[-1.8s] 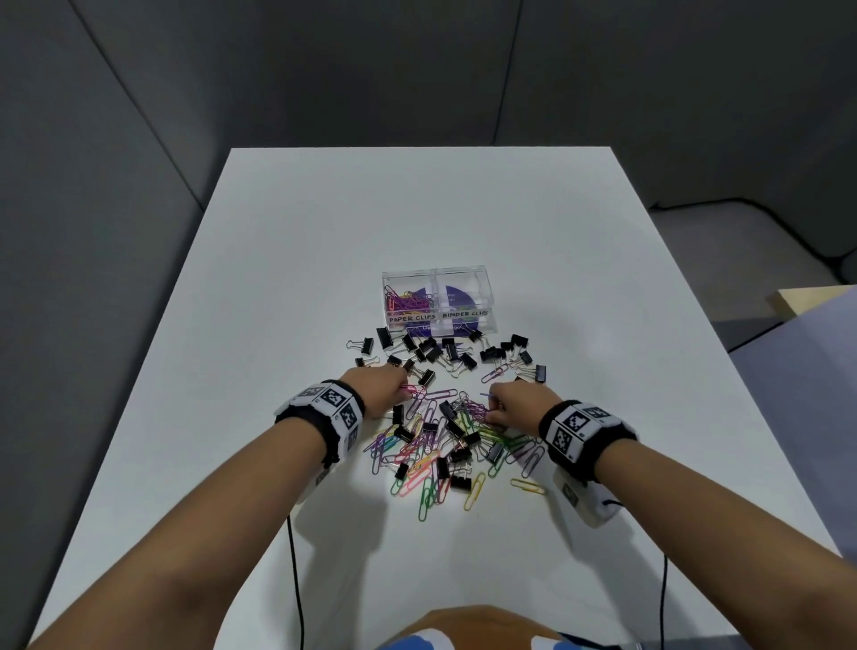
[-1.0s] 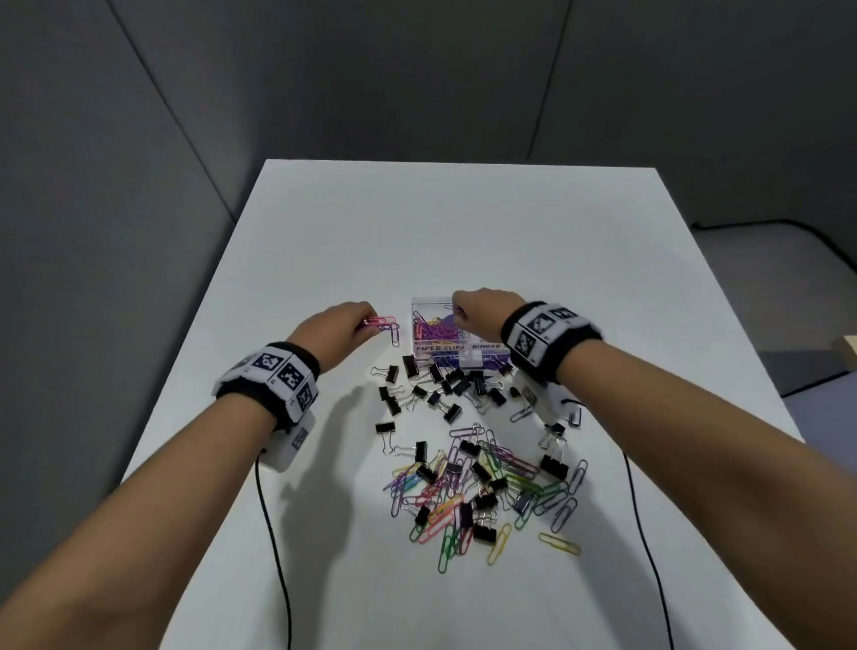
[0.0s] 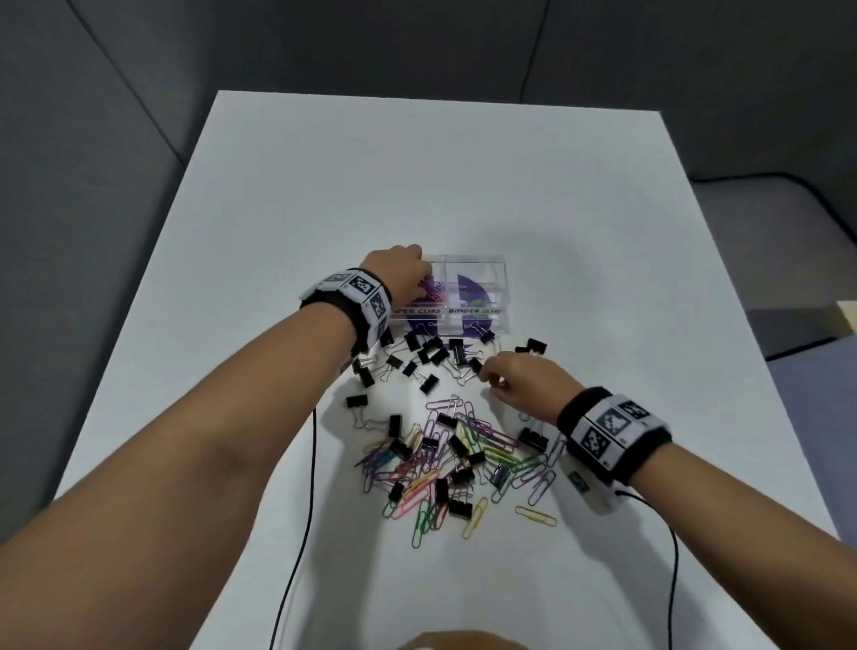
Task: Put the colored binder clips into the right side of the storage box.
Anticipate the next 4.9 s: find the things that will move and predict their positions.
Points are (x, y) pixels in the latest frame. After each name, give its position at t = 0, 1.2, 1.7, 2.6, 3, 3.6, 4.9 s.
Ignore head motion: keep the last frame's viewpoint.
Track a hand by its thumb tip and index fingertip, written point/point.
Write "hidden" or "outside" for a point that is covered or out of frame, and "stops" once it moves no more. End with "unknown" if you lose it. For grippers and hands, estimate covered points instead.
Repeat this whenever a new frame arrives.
left hand: (424, 285)/(425, 273) (465, 420)/(471, 411) (459, 424)/(459, 413) (404, 389)/(416, 390) (434, 393)/(422, 392) (452, 395)/(444, 385) (391, 420)/(371, 423)
right hand: (488, 383)/(482, 378) (497, 433)/(496, 421) (495, 424)/(495, 418) (496, 442)/(511, 434) (491, 424)/(498, 422) (510, 354)/(511, 366) (537, 398)/(550, 408)

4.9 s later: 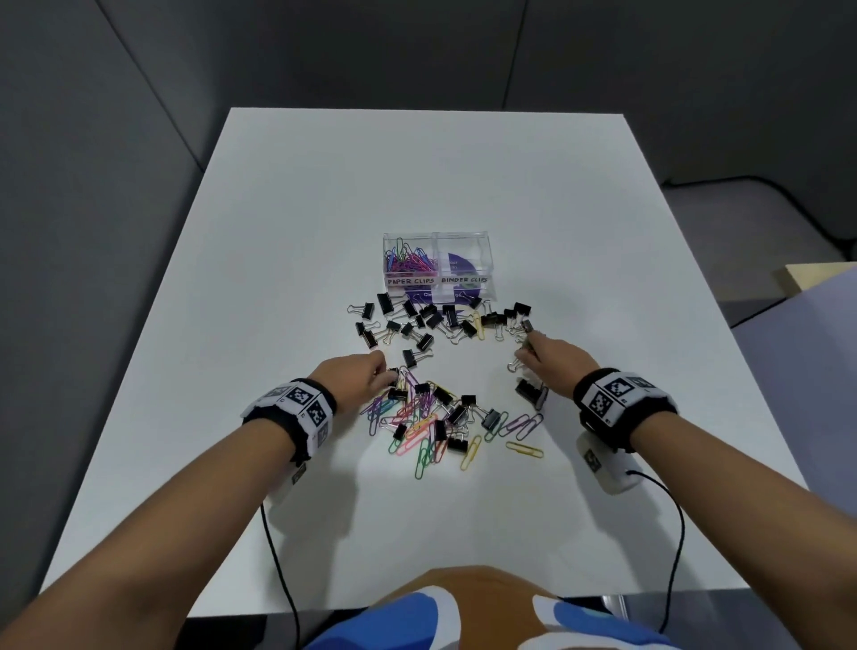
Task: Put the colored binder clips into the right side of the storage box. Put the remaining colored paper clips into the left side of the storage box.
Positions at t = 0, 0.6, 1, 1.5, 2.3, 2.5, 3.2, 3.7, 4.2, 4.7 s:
bunch of blue and purple paper clips: hidden hidden (417, 381) (415, 361) (374, 254) (403, 236) hidden hidden hidden hidden
bunch of mixed colored paper clips: hidden hidden hidden (519, 373) (403, 249) hidden hidden hidden hidden hidden
purple paper clip: hidden hidden hidden (554, 403) (554, 403) (554, 403) (554, 402) (539, 394) hidden hidden
left hand: (394, 371)/(376, 377) (418, 398)/(407, 391) (420, 383)/(409, 380) (401, 357)/(407, 352) (355, 237)/(367, 238) (387, 224)/(402, 221) (483, 329)/(496, 325) (478, 325)/(475, 321) (431, 344)/(453, 337) (450, 365)/(439, 358)
right hand: (521, 347)/(533, 357) (527, 429)/(526, 407) (520, 419)/(528, 411) (514, 374)/(518, 372) (409, 254)/(397, 238) (442, 254)/(435, 247) (546, 372)/(569, 374) (545, 387)/(549, 389) (519, 395)/(515, 389) (495, 379)/(498, 377)

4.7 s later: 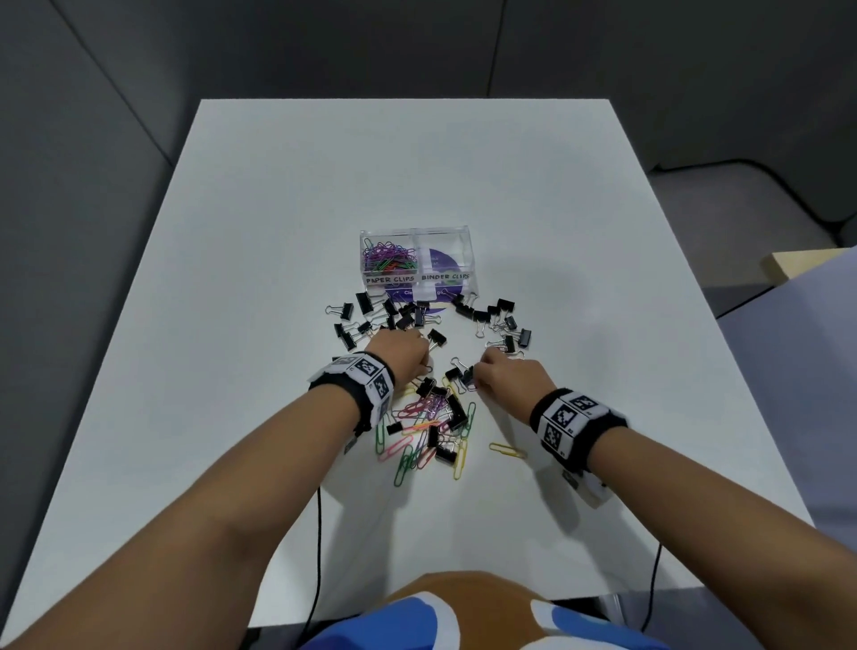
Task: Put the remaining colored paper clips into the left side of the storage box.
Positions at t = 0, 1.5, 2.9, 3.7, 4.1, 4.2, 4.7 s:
left hand: (431, 366)/(421, 358) (385, 414)/(381, 417) (412, 457)/(394, 429) (390, 410)/(381, 406) (396, 394)/(393, 385) (389, 387)/(401, 371) (361, 396)/(342, 404)
right hand: (477, 379)/(481, 377) (490, 410)/(478, 395) (469, 417)/(456, 389) (466, 407)/(476, 396) (473, 378)/(476, 378) (470, 371)/(465, 367) (449, 396)/(450, 386)

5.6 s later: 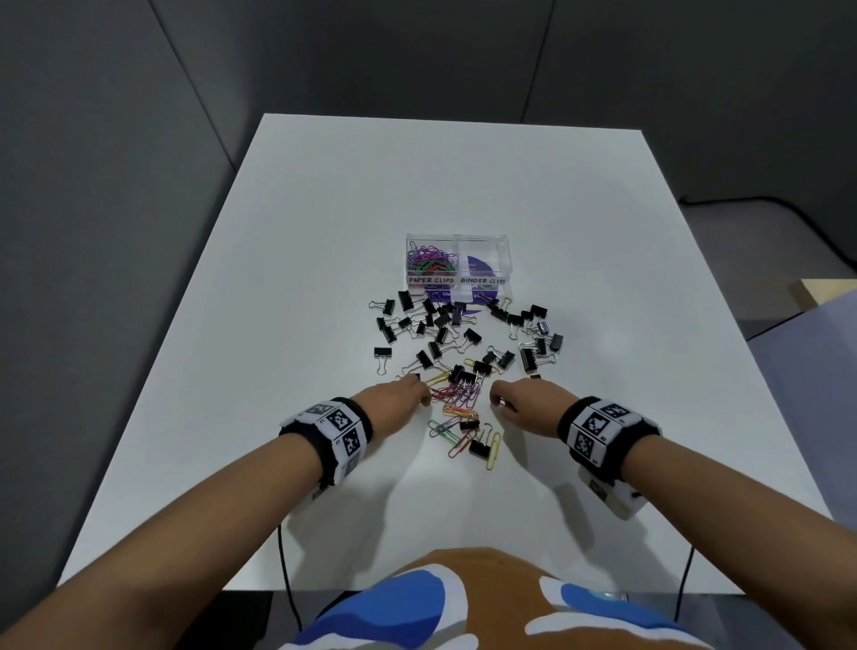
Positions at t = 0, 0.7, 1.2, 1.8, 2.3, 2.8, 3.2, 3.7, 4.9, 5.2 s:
green paper clip: hidden hidden hidden (385, 427) (389, 414) (429, 382) (431, 387) hidden hidden hidden
left hand: (412, 402)/(424, 398) (455, 424)/(448, 410) (432, 393)/(428, 393) (421, 380)/(417, 381) (397, 418)/(387, 411) (443, 382)/(431, 367) (439, 388)/(427, 377) (417, 325)/(409, 334) (449, 258)/(452, 244) (444, 365)/(440, 362)
right hand: (496, 400)/(498, 403) (493, 446)/(482, 432) (499, 413)/(506, 412) (483, 363)/(476, 357) (507, 366)/(508, 359) (483, 362)/(486, 359) (489, 364)/(498, 366) (476, 314)/(484, 316) (477, 340)/(467, 340) (485, 399)/(468, 397)

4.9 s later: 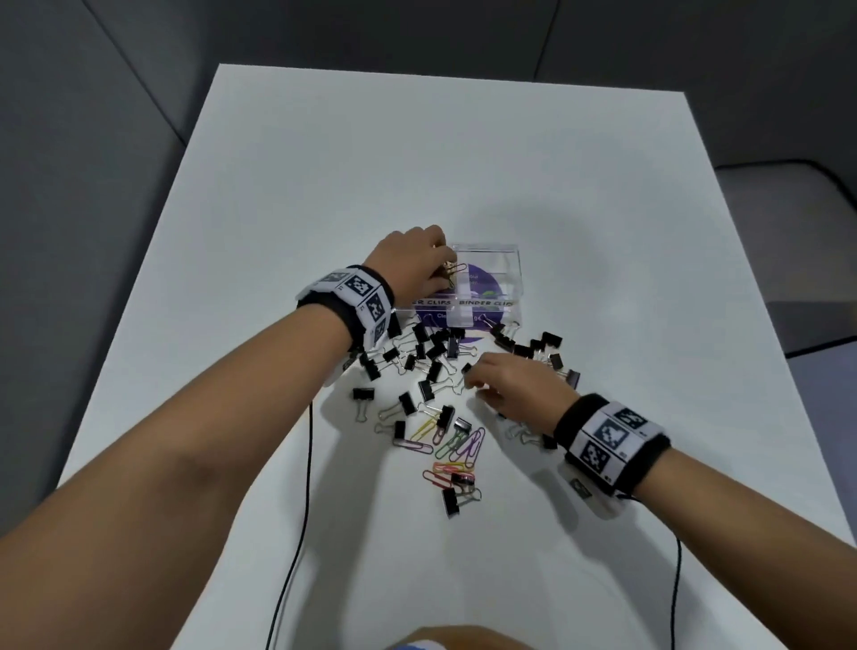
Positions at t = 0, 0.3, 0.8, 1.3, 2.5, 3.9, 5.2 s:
bunch of multicolored paper clips: hidden hidden hidden hidden hidden (443, 475) (407, 248)
bunch of orange and pink paper clips: hidden hidden hidden hidden (442, 476) (482, 448) (439, 260)
left hand: (446, 278)/(450, 256) (438, 419)/(432, 410) (428, 416)/(427, 401) (433, 416)/(425, 405) (449, 425)/(440, 410) (432, 470)/(426, 453) (404, 245)/(403, 244)
right hand: (477, 385)/(465, 381) (485, 455)/(465, 453) (506, 456)/(501, 442) (470, 428)/(470, 416) (458, 485)/(465, 455) (486, 449)/(502, 456) (451, 253)/(437, 243)

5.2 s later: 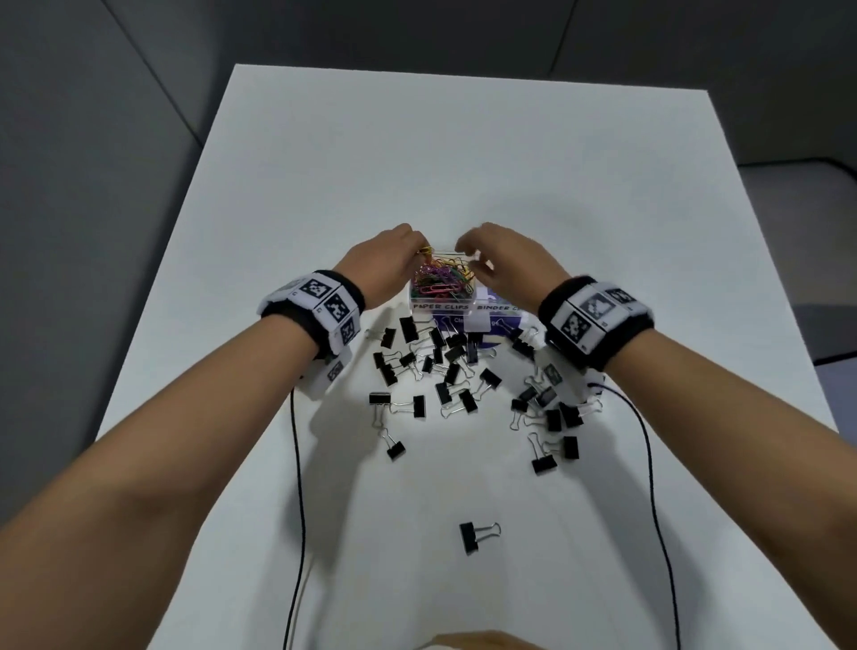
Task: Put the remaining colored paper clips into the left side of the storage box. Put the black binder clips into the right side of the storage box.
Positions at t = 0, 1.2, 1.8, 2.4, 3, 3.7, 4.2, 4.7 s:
handful of black binder clips: hidden hidden (440, 448) (446, 417) (424, 411) (450, 427) (452, 337) (513, 274)
handful of black binder clips: hidden hidden (505, 482) (565, 452) (571, 447) (543, 470) (534, 277) hidden
left hand: (423, 249)/(422, 248) (425, 410)/(418, 371) (438, 462)/(443, 436) (430, 428)/(453, 401) (420, 415)/(437, 417) (452, 434)/(454, 417) (451, 334)/(470, 324) (508, 258)/(527, 257)
right hand: (471, 258)/(456, 247) (522, 442)/(519, 401) (496, 486)/(490, 466) (559, 454)/(553, 431) (569, 447)/(576, 446) (541, 480)/(549, 466) (532, 279)/(533, 291) (561, 266)/(551, 262)

